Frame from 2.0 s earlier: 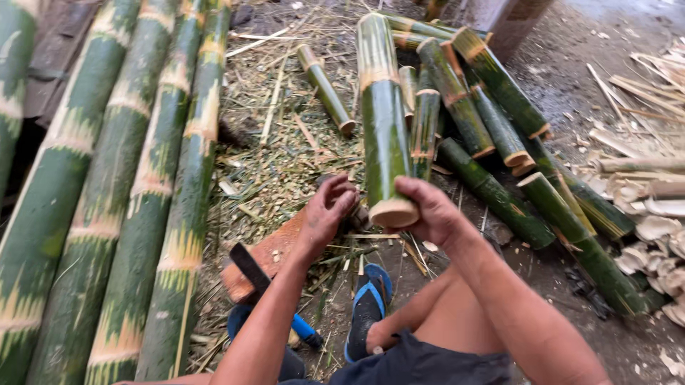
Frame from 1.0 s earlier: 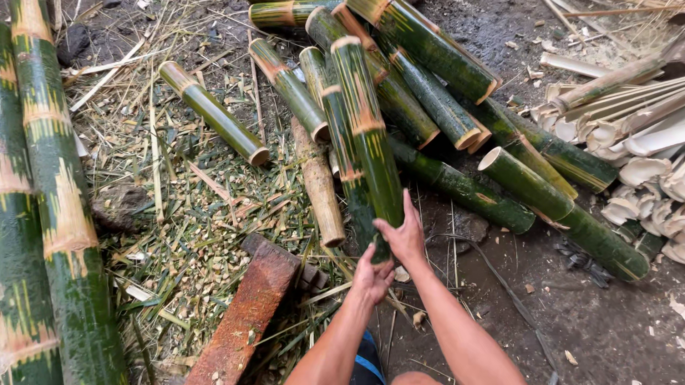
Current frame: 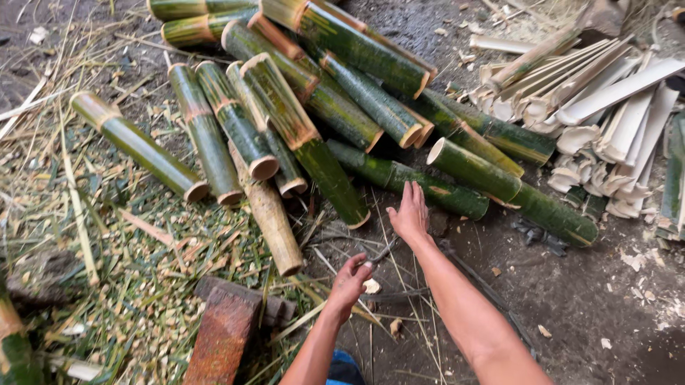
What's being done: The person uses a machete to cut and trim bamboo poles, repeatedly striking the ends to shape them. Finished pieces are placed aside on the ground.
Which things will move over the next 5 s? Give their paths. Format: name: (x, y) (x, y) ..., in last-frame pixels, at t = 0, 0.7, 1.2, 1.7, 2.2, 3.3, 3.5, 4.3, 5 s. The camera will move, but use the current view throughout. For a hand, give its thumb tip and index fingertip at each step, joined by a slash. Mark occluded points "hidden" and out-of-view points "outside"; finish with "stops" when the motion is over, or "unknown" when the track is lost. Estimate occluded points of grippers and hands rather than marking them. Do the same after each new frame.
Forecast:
dark green bamboo tube: (407, 180) (394, 219) (217, 316) hidden hidden hidden hidden hidden hidden
left hand: (368, 265)/(364, 256) (370, 266)/(365, 256) (236, 291)/(201, 268) outside outside outside outside unknown
right hand: (390, 210)/(410, 182) (393, 245)/(416, 214) (291, 317)/(292, 260) outside outside outside outside outside outside

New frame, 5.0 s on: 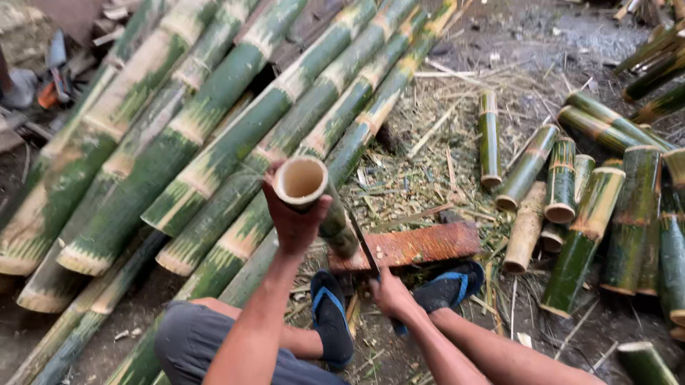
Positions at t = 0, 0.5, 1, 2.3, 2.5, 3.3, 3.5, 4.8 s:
dark green bamboo tube: (324, 207) (312, 217) (329, 209) (337, 210) (334, 212) (343, 220) (342, 216) (332, 213)
machete with blue handle: (366, 251) (384, 279) (358, 201) (365, 209) (370, 250) (380, 253) (363, 201) (377, 246)
left hand: (330, 199)/(285, 165) (298, 218)/(265, 171) (336, 210)/(283, 168) (359, 202)/(302, 173) (358, 201)/(303, 171) (347, 206)/(301, 171) (348, 209)/(306, 170) (331, 215)/(293, 174)
right hand: (372, 278)/(380, 271) (390, 302)/(399, 294) (376, 276)/(379, 265) (379, 283)/(384, 274) (370, 281)/(379, 282) (378, 279)/(392, 281) (384, 280)/(389, 272) (377, 270)/(387, 266)

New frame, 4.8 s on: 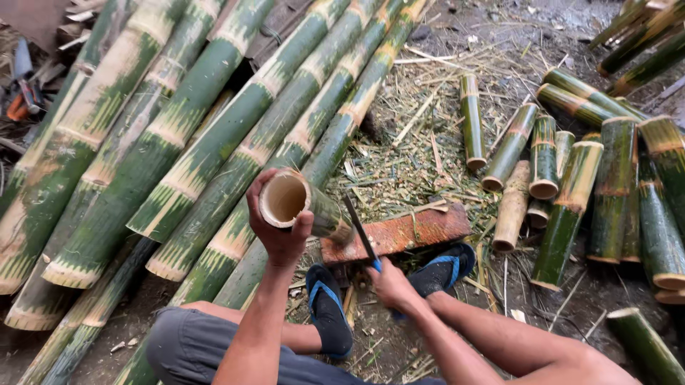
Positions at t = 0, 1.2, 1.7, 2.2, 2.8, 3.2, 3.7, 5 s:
dark green bamboo tube: (314, 212) (330, 217) (310, 211) (311, 215) (315, 211) (311, 207) (309, 211) (328, 211)
machete with blue handle: (364, 241) (351, 204) (356, 234) (348, 223) (339, 205) (335, 203) (335, 203) (347, 205)
left hand: (312, 215)/(272, 175) (317, 221)/(297, 172) (277, 222)/(256, 178) (297, 224)/(254, 183) (311, 215)/(270, 180) (315, 208)/(266, 182) (284, 215)/(260, 178) (329, 216)/(280, 176)
right hand: (366, 265)/(376, 259) (377, 275)/(381, 264) (369, 286)/(378, 282) (366, 280)/(376, 275) (362, 275)/(368, 264) (360, 280)/(366, 267) (361, 282)/(369, 274) (368, 279)/(375, 268)

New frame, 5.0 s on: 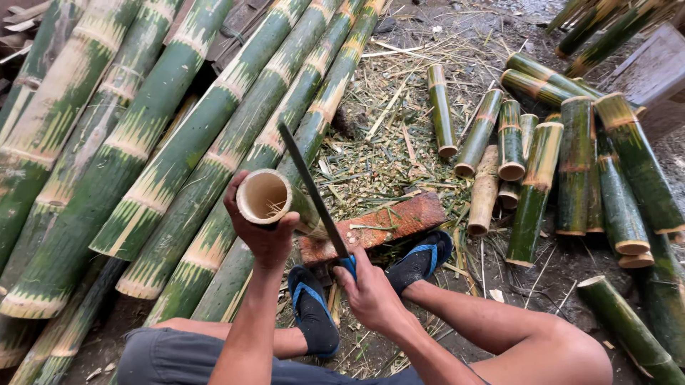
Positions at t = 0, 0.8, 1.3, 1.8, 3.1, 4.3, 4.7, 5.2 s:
dark green bamboo tube: (294, 210) (289, 208) (294, 201) (315, 209) (291, 206) (295, 197) (301, 216) (295, 210)
machete with blue handle: (317, 201) (323, 213) (346, 245) (345, 226) (362, 252) (327, 201) (366, 248) (352, 239)
left hand: (295, 214)/(242, 175) (284, 206)/(230, 178) (279, 204)/(231, 166) (308, 206)/(258, 169) (273, 208)/(221, 167) (278, 211)/(256, 170) (259, 216)/(247, 167) (257, 224)/(246, 178)
right hand: (342, 275)/(349, 263) (335, 265)/(346, 263) (352, 280)/(366, 282) (347, 261)/(357, 260) (363, 284)/(373, 285) (344, 259)/(355, 257) (370, 278)/(380, 279) (359, 276)/(371, 273)

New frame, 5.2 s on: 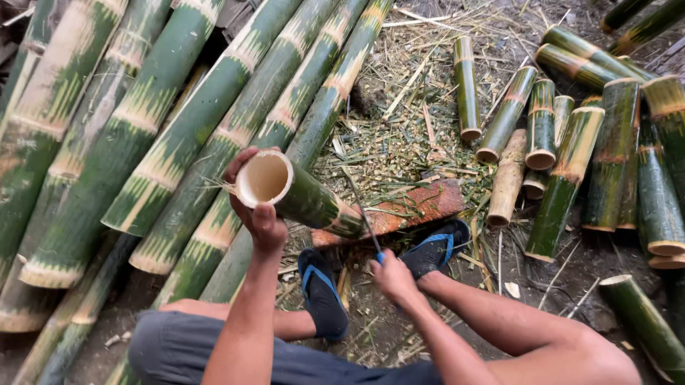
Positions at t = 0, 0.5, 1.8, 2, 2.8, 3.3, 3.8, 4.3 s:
dark green bamboo tube: (306, 198) (278, 166) (254, 175) (265, 167) (254, 178) (251, 185) stops
machete with blue handle: (366, 222) (377, 247) (358, 205) (351, 196) (351, 206) (353, 210) (351, 208) (353, 217)
left hand: (265, 213)/(254, 162) (317, 202)/(290, 176) (305, 197)/(272, 191) (316, 201)/(281, 191) (309, 206)/(273, 193) (305, 212)/(278, 198) (299, 216)/(279, 201) (299, 209)/(266, 197)
right hand: (371, 261)/(384, 258) (383, 280)/(392, 271) (366, 242)/(369, 240) (363, 233)/(369, 231) (364, 244)/(368, 241) (364, 245)/(369, 245) (363, 245)/(369, 244) (364, 252)/(370, 247)

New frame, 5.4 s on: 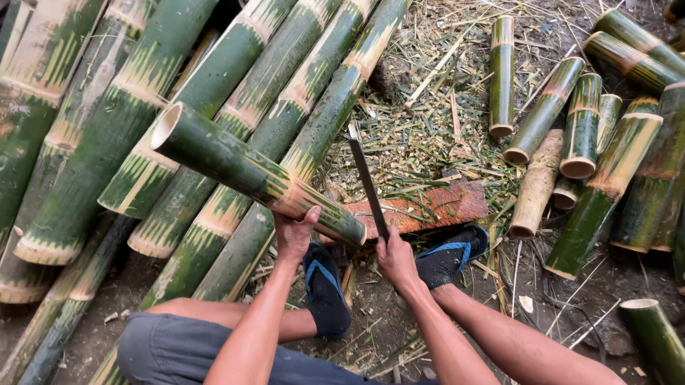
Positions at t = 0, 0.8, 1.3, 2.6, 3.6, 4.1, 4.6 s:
dark green bamboo tube: (260, 175) (263, 177) (256, 173) (245, 179) (242, 180) (244, 179) (248, 172)
machete with blue handle: (370, 197) (366, 192) (371, 210) (364, 185) (353, 203) stops
left hand: (318, 214)/(288, 191) (321, 212)/(290, 191) (314, 203)/(275, 184) (305, 212)/(284, 192) (304, 204)/(261, 188) (304, 208)/(272, 191) (307, 209)/(282, 187)
right hand: (383, 241)/(388, 237) (379, 238)/(383, 236) (379, 247)/(388, 243) (371, 233)/(377, 233) (366, 240)/(372, 236) stops

